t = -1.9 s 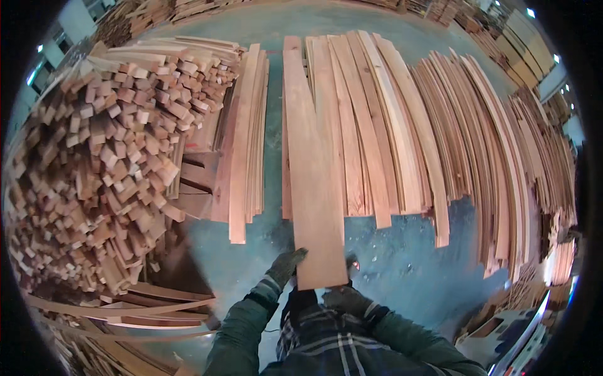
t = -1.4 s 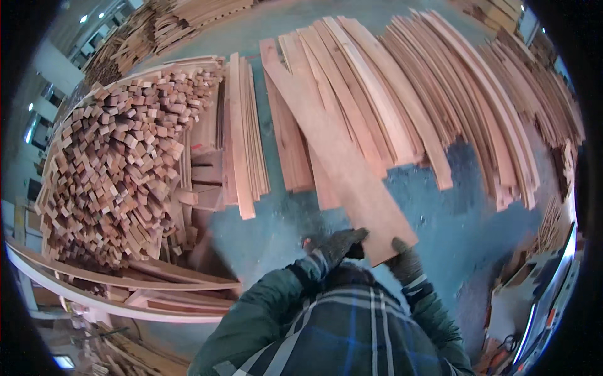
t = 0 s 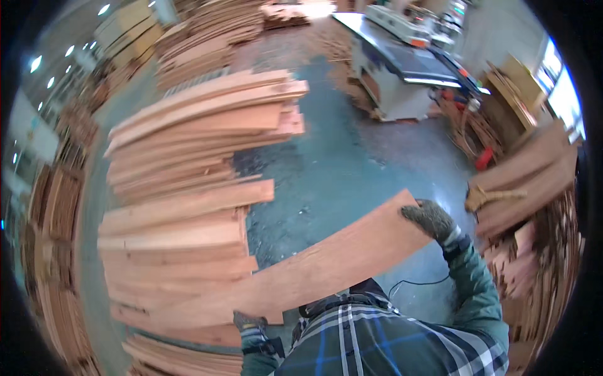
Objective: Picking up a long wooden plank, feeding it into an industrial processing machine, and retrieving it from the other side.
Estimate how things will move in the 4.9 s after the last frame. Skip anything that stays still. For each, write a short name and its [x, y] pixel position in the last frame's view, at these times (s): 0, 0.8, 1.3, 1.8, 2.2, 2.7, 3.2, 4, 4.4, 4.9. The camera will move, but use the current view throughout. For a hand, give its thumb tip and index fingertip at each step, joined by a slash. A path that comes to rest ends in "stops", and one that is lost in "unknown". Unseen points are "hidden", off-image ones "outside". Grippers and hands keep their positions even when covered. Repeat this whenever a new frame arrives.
long wooden plank: [283, 285] [397, 148] [388, 84] [419, 78] [432, 70] [418, 54] [410, 49] [433, 61] [442, 73] [457, 89]
left hand: [262, 310]/[252, 301] [340, 157]/[348, 153] [411, 94]/[408, 99] [447, 117]/[446, 124] [445, 106]/[447, 110] [443, 117]/[435, 117] [437, 110]/[432, 112] [452, 118]/[447, 124] [460, 131]/[455, 136] [474, 164]/[462, 162]
right hand: [405, 214]/[405, 215] [502, 167]/[498, 157] [513, 194]/[506, 193] [519, 207]/[510, 218] [507, 159]/[501, 159] [453, 120]/[448, 125] [454, 118]/[448, 115] [464, 120]/[458, 129] [469, 138]/[462, 141] [484, 170]/[477, 168]

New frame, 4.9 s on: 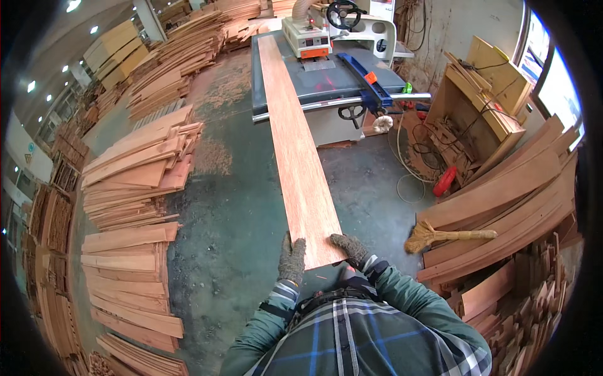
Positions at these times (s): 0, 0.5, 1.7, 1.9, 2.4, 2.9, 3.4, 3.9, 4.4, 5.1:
long wooden plank: [289, 127] [304, 151] [340, 222] [344, 242] [359, 307] [358, 302] [364, 298] [377, 310] [383, 313] [402, 337]
left hand: [301, 240]/[291, 233] [322, 277]/[310, 265] [336, 345]/[330, 333] [340, 356]/[336, 342] outside outside outside outside outside outside
right hand: [331, 246]/[327, 239] [351, 290]/[347, 271] [372, 352]/[366, 345] [372, 365]/[370, 356] outside outside outside outside outside outside

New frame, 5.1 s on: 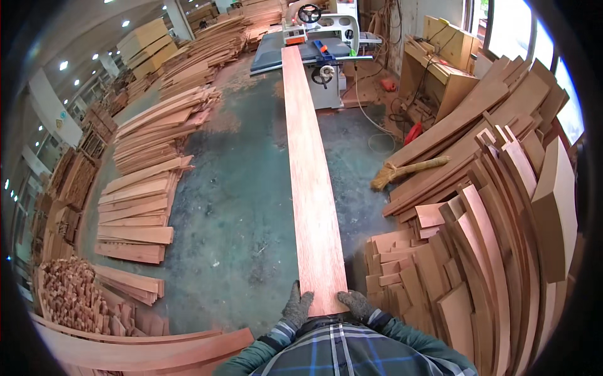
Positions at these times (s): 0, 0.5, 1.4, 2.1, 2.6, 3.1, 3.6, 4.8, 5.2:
long wooden plank: [304, 146] [303, 134] [298, 126] [299, 119] [300, 119] [300, 117] [300, 116] [298, 93] [296, 80]
left hand: [311, 294]/[297, 283] [308, 258]/[296, 245] [306, 250]/[291, 236] [307, 240]/[291, 229] [308, 238]/[289, 225] [308, 234]/[289, 223] [307, 233]/[289, 222] [298, 175]/[284, 169] [295, 146]/[282, 142]
right hand: [340, 309]/[337, 296] [339, 262]/[337, 256] [334, 252]/[338, 230] [333, 240]/[338, 223] [335, 237]/[337, 220] [334, 235]/[336, 217] [333, 234]/[335, 217] [323, 171]/[325, 165] [316, 145]/[321, 142]

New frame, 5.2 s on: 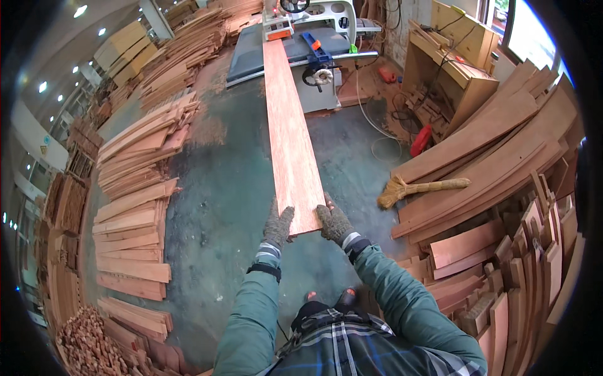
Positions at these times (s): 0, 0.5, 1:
long wooden plank: [285, 108] [275, 76] [273, 59]
left hand: [292, 210]/[275, 198] [289, 166]/[275, 160] [283, 130]/[273, 129]
right hand: [320, 209]/[325, 196] [311, 162]/[314, 153] [303, 129]/[304, 131]

